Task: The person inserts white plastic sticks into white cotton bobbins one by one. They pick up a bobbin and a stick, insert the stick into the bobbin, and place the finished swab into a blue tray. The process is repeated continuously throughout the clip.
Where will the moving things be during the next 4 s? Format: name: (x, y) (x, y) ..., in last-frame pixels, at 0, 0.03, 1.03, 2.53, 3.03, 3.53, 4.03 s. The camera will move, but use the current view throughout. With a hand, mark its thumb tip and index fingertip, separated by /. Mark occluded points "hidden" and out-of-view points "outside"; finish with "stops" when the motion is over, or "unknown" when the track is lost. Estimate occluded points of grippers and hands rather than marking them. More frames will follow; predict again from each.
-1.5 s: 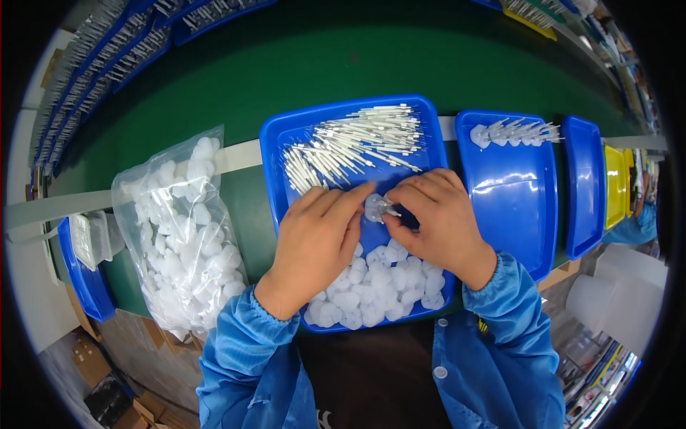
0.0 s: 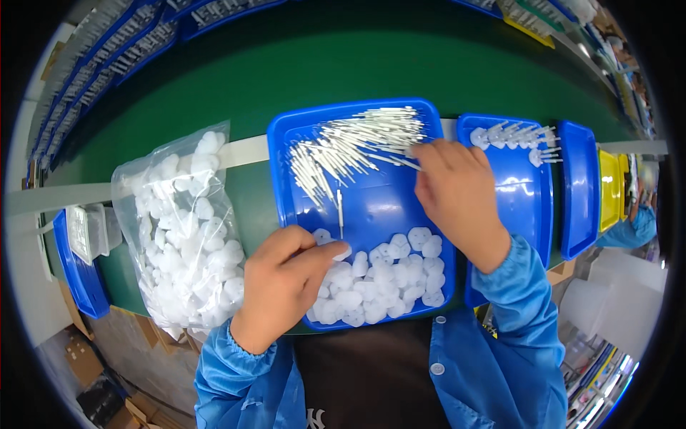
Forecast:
round white bobbin: (341, 251) (340, 250) (350, 243) (346, 246) (344, 250) (351, 258) (362, 267)
thin white plastic stick: (405, 163) (411, 168) (383, 260) (365, 252) (358, 249) (383, 263) hidden
left hand: (323, 265)/(333, 246) (325, 265)/(334, 245) (346, 257)/(347, 219) (341, 260)/(345, 231) (338, 262)/(344, 236) (357, 275)/(351, 238) (359, 279)/(365, 251)
right hand: (424, 173)/(415, 155) (426, 178)/(418, 160) (371, 266)/(379, 251) (363, 263)/(367, 259) (362, 258)/(368, 248) (368, 269)/(375, 257) (371, 272)/(375, 246)

